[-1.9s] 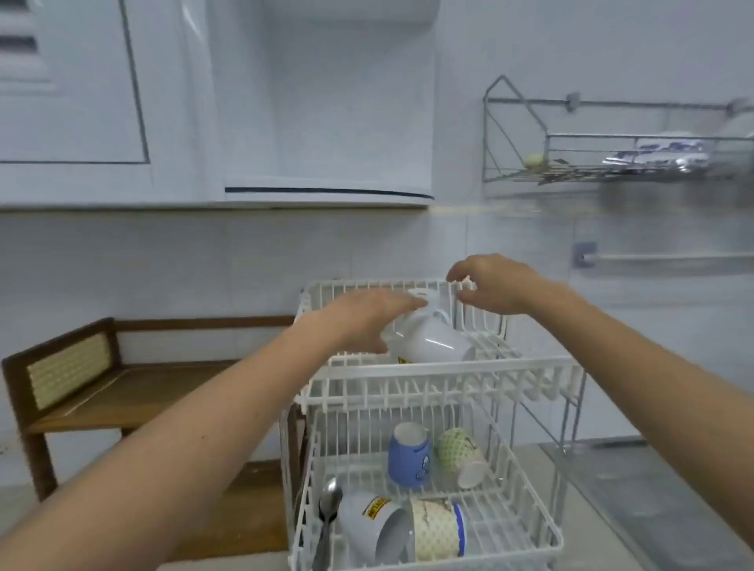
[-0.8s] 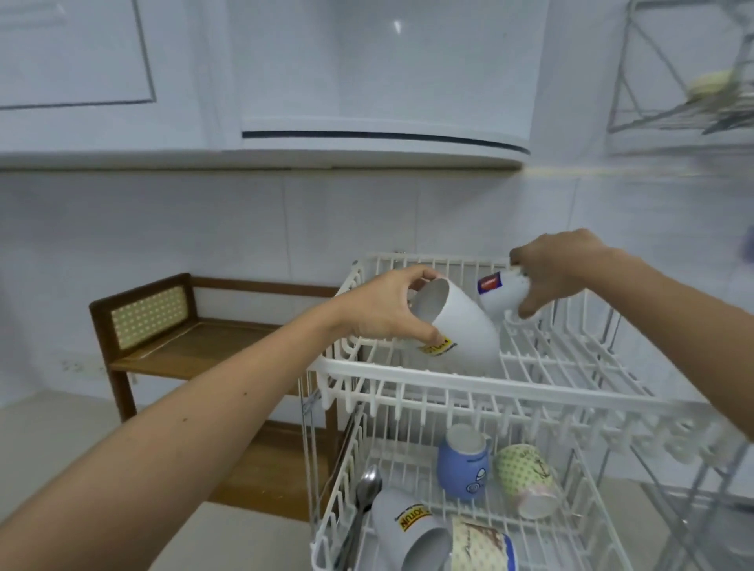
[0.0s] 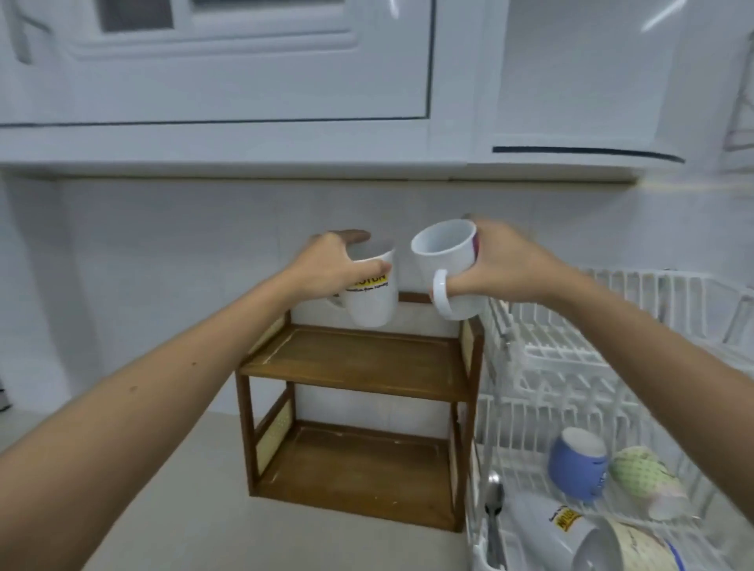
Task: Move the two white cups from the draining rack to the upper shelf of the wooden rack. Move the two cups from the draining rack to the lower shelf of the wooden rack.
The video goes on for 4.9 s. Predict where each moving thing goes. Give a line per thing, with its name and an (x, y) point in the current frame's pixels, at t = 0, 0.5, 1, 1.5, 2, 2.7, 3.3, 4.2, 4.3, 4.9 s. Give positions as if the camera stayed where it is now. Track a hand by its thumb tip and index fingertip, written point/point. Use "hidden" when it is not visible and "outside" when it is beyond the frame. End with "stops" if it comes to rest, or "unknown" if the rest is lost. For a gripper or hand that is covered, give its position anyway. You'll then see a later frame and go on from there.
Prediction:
white mug with yellow Jotun logo: (370, 286) (313, 319) (311, 327) (312, 327) (308, 323) stops
white mug with blue and red logo: (451, 267) (368, 325) (364, 331) stops
white mug with yellow Jotun logo: (551, 530) (551, 530) (551, 530) (551, 530) (551, 530) (572, 546) (571, 550) (304, 446) stops
cream patterned mug: (630, 550) (630, 550) (630, 550) (630, 550) (630, 550) (627, 558) (662, 556) (360, 454) stops
left hand: (384, 261)/(366, 234) (328, 309)/(323, 284) (320, 316)/(319, 289) (322, 315)/(316, 287) (386, 450)/(396, 425) (552, 566)/(580, 512) outside/(561, 500) (322, 454)/(299, 427) (323, 449)/(297, 425) (323, 457)/(287, 423)
right hand: (425, 288)/(433, 253) (345, 323)/(380, 311) (341, 331)/(379, 318) (352, 348)/(377, 329) (447, 483)/(444, 457) outside/(595, 507) outside/(640, 506) (335, 456)/(377, 434) (335, 451)/(377, 434) (340, 465)/(376, 437)

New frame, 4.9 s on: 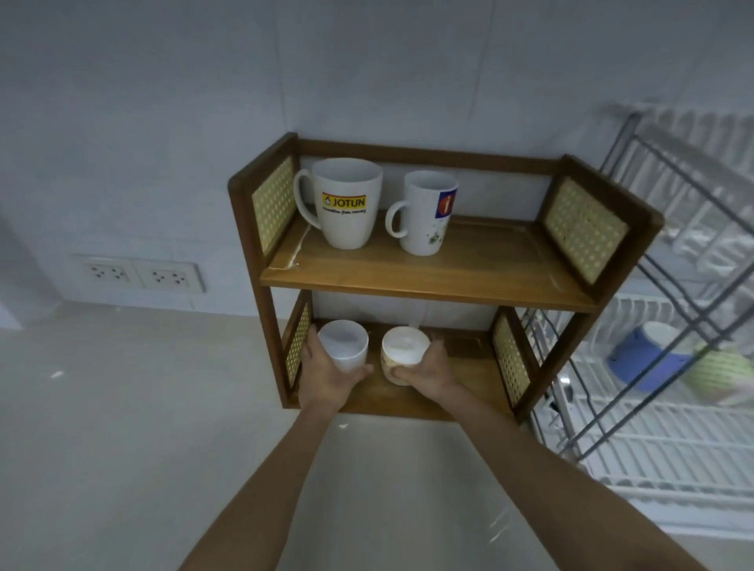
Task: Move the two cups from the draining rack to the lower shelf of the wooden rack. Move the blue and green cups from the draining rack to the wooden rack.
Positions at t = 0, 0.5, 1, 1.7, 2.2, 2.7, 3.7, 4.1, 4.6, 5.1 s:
blue mug with cartoon face: (650, 357) (650, 357) (650, 357) (659, 373) outside (616, 536) (448, 362) (459, 356) (482, 363) (478, 358)
green checked mug: (721, 377) (721, 377) (721, 377) (695, 356) outside outside (514, 228) stops
left hand: (370, 367)/(316, 331) (539, 462)/(557, 457) (692, 438)/(731, 429) (651, 349)/(673, 352) outside outside/(585, 474) (482, 385)/(430, 334) (492, 376)/(443, 332) (508, 385)/(460, 350) (500, 385)/(458, 349)
right hand: (389, 373)/(422, 338) (636, 492)/(625, 482) outside (687, 371)/(715, 346) outside outside (477, 242)/(540, 203) (503, 463)/(515, 419) (480, 540)/(492, 488) (480, 536)/(492, 480)

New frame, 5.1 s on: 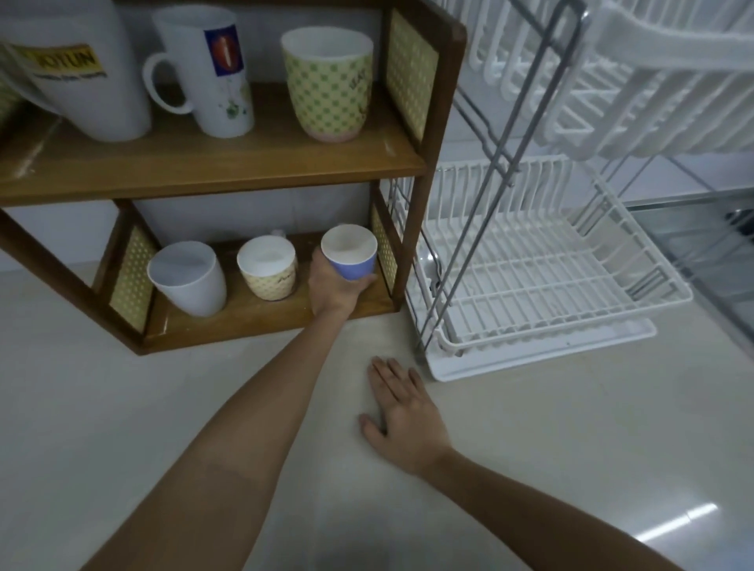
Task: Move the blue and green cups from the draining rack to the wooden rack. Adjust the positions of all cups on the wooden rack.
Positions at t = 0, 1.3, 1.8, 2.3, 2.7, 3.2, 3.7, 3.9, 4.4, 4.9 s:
white mug with yellow Jotun logo: (77, 73) outside outside outside outside outside (9, 42) stops
white mug with blue and red logo: (210, 73) (216, 80) (225, 74) (226, 83) (225, 80) (219, 80) (209, 78) (215, 85) (228, 82) (228, 82)
green checked mug: (329, 84) (329, 84) (329, 84) (330, 76) (340, 72) (330, 74) (330, 74) (340, 77) (330, 77) (330, 77)
left hand: (374, 277)/(329, 249) (115, 52)/outside outside (250, 39)/(236, 24) (243, 25)/outside (97, 29)/outside (129, 3)/outside (226, 51)/(183, 8) (205, 68)/(185, 4) (161, 279)/(203, 231)
right hand: (363, 415)/(374, 365) (194, 71)/outside (248, 55)/(301, 18) (363, 92)/(285, 45) (342, 86)/(291, 52) (166, 48)/(190, 0) (226, 52)/(262, 5) (304, 93)/(311, 29) (273, 59)/(281, 2) (249, 270)/(259, 229)

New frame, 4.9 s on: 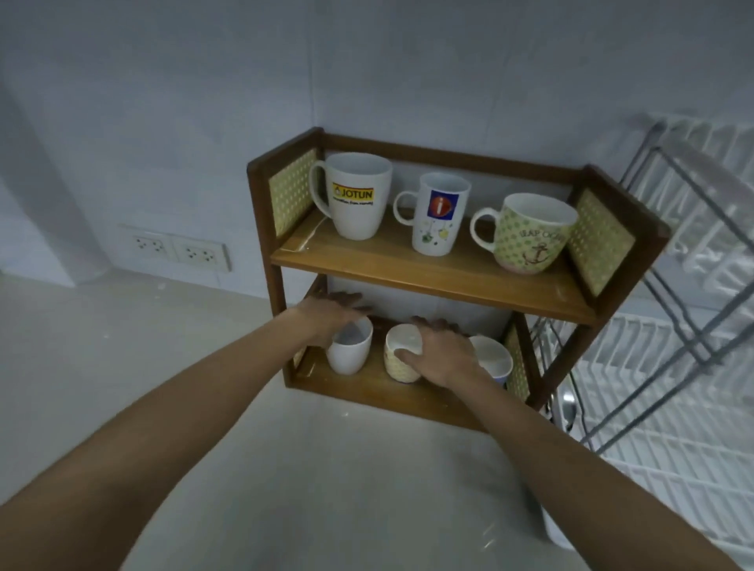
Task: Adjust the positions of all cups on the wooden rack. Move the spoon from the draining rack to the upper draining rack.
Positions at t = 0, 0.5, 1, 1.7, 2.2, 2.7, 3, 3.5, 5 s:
white mug with yellow Jotun logo: (349, 345) (350, 337) (347, 337) (340, 326) (340, 326) (345, 340) stops
blue mug with cartoon face: (491, 361) (491, 361) (491, 361) (479, 371) (475, 372) (482, 368) stops
left hand: (332, 335)/(373, 308) (365, 344)/(353, 298) (355, 341)/(355, 299) (427, 360)/(419, 317) (415, 362)/(409, 320) (354, 346)/(363, 303) (349, 344)/(358, 301) (357, 344)/(354, 297) outside
right hand: (398, 351)/(413, 319) (401, 366)/(398, 322) (414, 369)/(400, 328) (457, 374)/(475, 334) (484, 367)/(460, 348) (396, 359)/(407, 323) (395, 360)/(408, 332) (439, 335)/(456, 313) (634, 479)/(624, 469)

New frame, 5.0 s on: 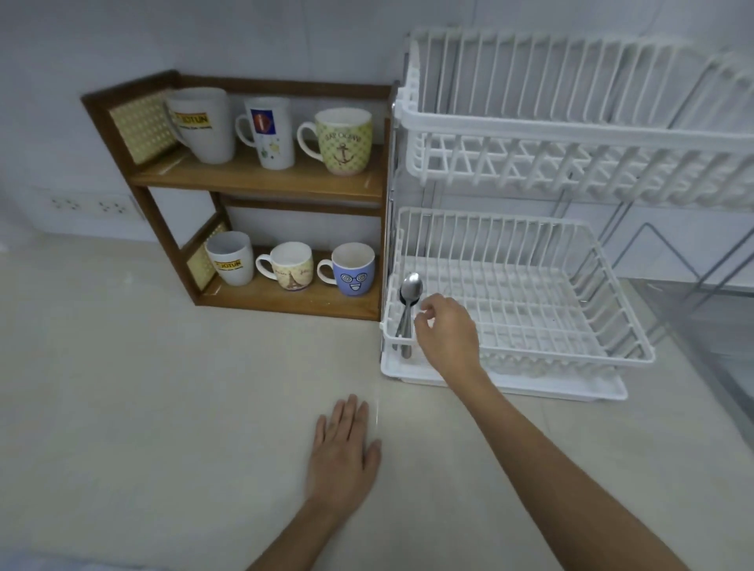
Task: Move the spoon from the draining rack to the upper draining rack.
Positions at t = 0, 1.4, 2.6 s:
metal spoon: (408, 308) (441, 283) (529, 123)
metal spoon: (405, 312) (436, 288) (498, 122)
left hand: (376, 439)/(364, 401) (415, 310)/(419, 299) (495, 115)/(496, 128)
right hand: (423, 313)/(423, 311) (431, 307)/(438, 308) (536, 137)/(549, 135)

